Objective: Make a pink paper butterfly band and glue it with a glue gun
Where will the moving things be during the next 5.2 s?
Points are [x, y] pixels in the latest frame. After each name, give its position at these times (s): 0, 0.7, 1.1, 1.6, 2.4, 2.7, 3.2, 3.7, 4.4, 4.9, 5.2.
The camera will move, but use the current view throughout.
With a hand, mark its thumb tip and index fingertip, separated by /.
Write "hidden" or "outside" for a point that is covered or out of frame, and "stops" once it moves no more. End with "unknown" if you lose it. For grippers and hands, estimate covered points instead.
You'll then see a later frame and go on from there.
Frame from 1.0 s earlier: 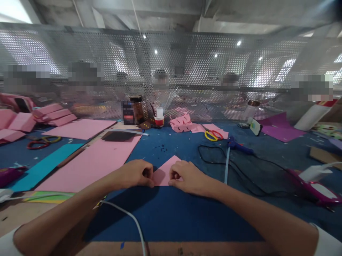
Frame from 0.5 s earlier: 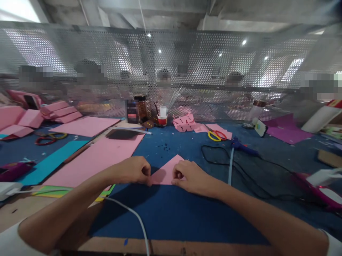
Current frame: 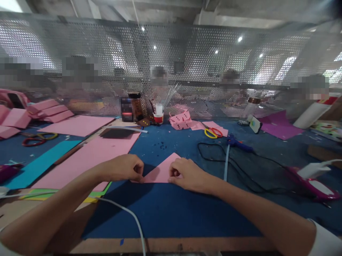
left hand: [142, 180]/[136, 181] [159, 179]/[153, 172] [158, 179]/[151, 175] [153, 182]/[151, 176] [131, 183]/[129, 172] [152, 182]/[154, 178] [157, 179]/[158, 181] [157, 180]/[157, 184] [158, 180]/[156, 182] stops
right hand: [170, 181]/[172, 178] [170, 180]/[171, 177] [170, 181]/[171, 177] [170, 181]/[172, 177] [170, 181]/[172, 178] [170, 181]/[171, 176] [180, 181]/[178, 179] [182, 181]/[182, 182] [192, 179]/[190, 182] [192, 179]/[193, 180] [194, 179]/[194, 180]

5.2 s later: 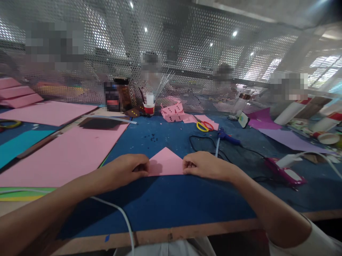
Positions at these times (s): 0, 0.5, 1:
left hand: [148, 172]/[146, 173] [151, 171]/[158, 175] [149, 172]/[163, 176]

